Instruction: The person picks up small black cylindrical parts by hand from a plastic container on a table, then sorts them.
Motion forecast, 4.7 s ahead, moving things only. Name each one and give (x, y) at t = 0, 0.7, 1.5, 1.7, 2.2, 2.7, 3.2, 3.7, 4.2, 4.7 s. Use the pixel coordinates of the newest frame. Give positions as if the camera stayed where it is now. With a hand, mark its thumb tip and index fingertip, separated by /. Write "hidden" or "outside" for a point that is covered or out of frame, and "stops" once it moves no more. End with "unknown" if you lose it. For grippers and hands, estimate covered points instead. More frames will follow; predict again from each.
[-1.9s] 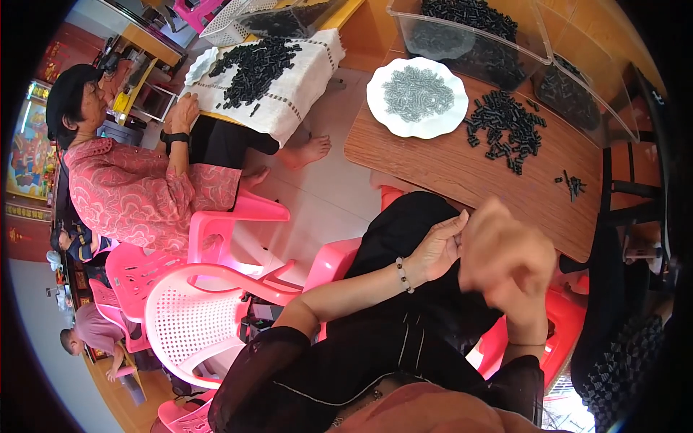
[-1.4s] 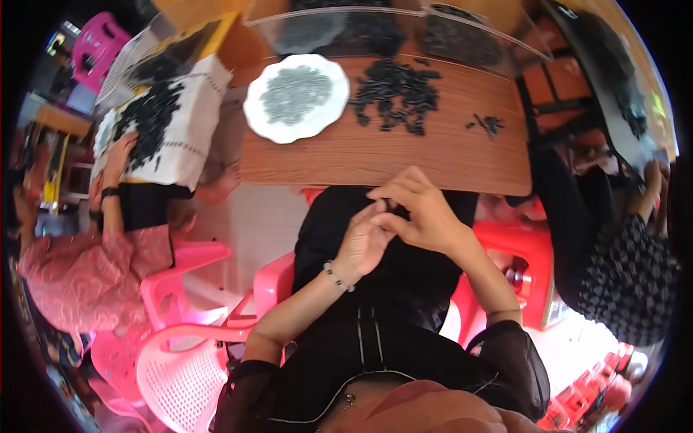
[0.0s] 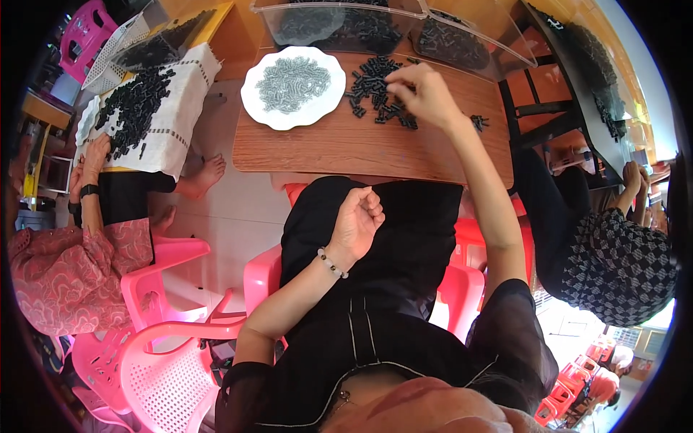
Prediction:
small black cylindrical part: hidden (381, 107) (341, 163) (334, 161) (357, 174) (356, 172) (352, 167) (358, 170) (358, 171) (366, 177)
small silver spring: hidden hidden hidden hidden hidden (293, 84) (312, 98) (364, 167) hidden hidden
left hand: (367, 186)/(364, 203) (358, 176)/(365, 173) (343, 169)/(348, 158) (331, 167)/(336, 158) (348, 172)/(356, 170) (347, 172)/(356, 171) (342, 169)/(352, 166) (349, 174)/(358, 172) (350, 175)/(358, 179) (355, 176)/(371, 178)
right hand: (396, 84)/(393, 76) (385, 109)/(380, 101) (349, 166)/(354, 165) (341, 145)/(345, 144) (299, 98)/(294, 88) (299, 82)/(301, 82) (319, 95)/(313, 97) (372, 165)/(365, 162) (365, 174)/(362, 165) (370, 187)/(364, 171)

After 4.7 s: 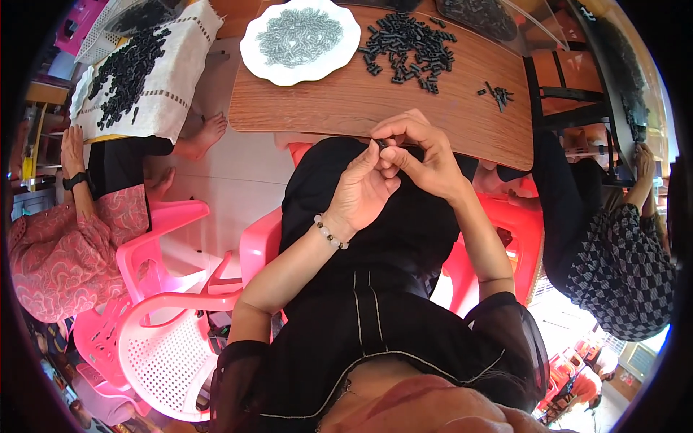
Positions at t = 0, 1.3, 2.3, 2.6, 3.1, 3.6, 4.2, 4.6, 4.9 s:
small black cylindrical part: (380, 143) (381, 142) hidden hidden (380, 139) (392, 148) (396, 154) stops
small black cylindrical part: hidden hidden hidden hidden (407, 132) (405, 157) (403, 163) stops
right hand: (384, 154)/(378, 136) (397, 49)/(408, 51) (392, 54)/(393, 51) (401, 43)/(402, 41) (407, 140)/(412, 127) (404, 172)/(412, 160) (399, 175)/(408, 168) stops

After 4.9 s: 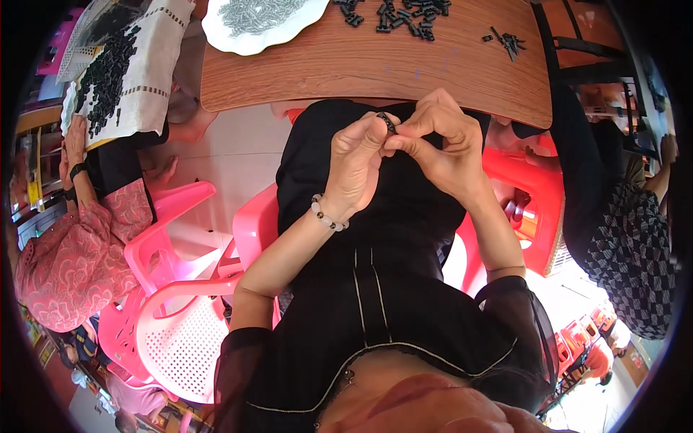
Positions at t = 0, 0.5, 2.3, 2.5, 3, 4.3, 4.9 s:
left hand: (376, 124)/(396, 121) (371, 119)/(390, 111) (366, 121)/(382, 116) (374, 128)/(391, 121) (374, 130)/(392, 130) (371, 129)/(391, 123) (372, 133)/(394, 128)
right hand: (394, 141)/(402, 137) (392, 143)/(404, 136) (388, 138)/(395, 123) (386, 144)/(395, 132) (391, 140)/(393, 98) (387, 156)/(381, 103) (392, 149)/(387, 112)

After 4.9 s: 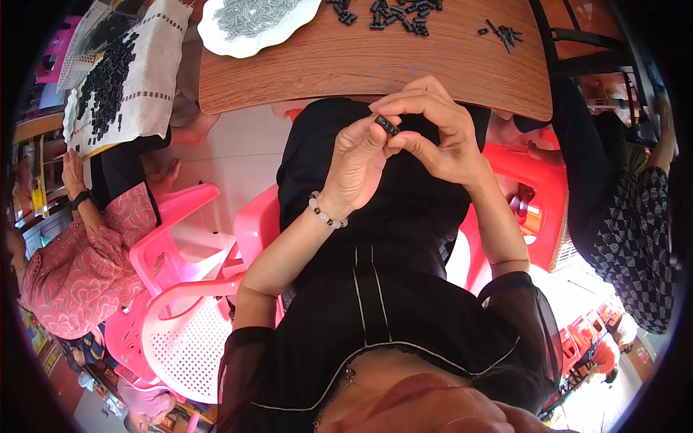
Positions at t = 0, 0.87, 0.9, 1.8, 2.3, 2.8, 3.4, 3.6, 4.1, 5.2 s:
small black cylindrical part: hidden hidden hidden (378, 25) (378, 25) (377, 25) (349, 93) (339, 91) (335, 100) hidden
left hand: (371, 131)/(393, 125) (369, 127)/(389, 124) (367, 125)/(387, 123) (369, 103)/(392, 112) (371, 106)/(369, 129) (363, 102)/(379, 97) (349, 95)/(359, 81) (339, 94)/(353, 79) (345, 99)/(344, 88) (347, 97)/(361, 89)

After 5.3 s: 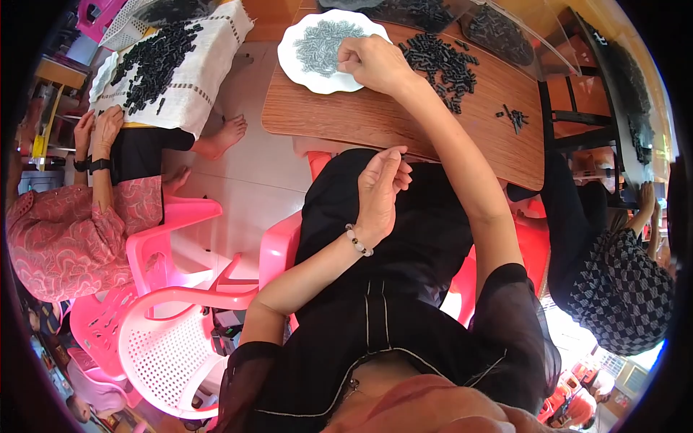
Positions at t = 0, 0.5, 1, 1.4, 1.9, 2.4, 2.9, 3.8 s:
small black cylindrical part: hidden hidden (392, 146) (397, 150) (402, 156) (402, 157) (397, 149) (415, 162)
small silver spring: hidden hidden (375, 46) (368, 39) (376, 53) (384, 70) (393, 89) (420, 165)
right hand: (345, 63)/(346, 58) (351, 58)/(351, 49) (377, 54)/(373, 44) (366, 48)/(364, 39) (362, 58)/(361, 51) (356, 57)/(355, 53) (399, 97)/(398, 87) (425, 172)/(429, 154)

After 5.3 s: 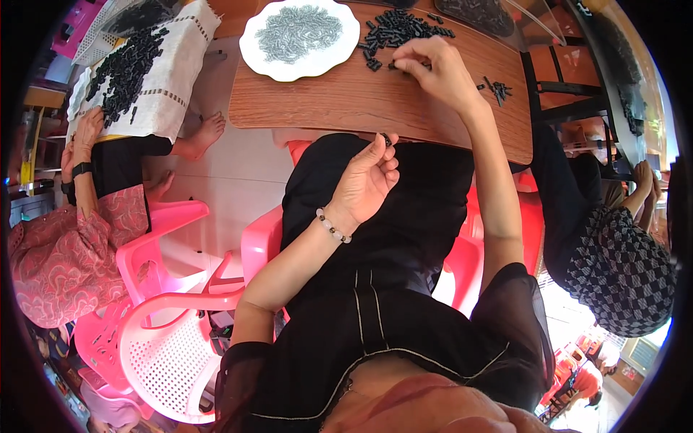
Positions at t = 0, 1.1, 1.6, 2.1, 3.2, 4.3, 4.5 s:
small black cylindrical part: hidden hidden hidden hidden (430, 130) (403, 150) (402, 150)
right hand: (400, 64)/(398, 56) (396, 52)/(393, 46) (390, 38)/(388, 34) (392, 46)/(391, 42) (430, 134)/(426, 124) (409, 159)/(409, 145) (410, 156)/(408, 148)

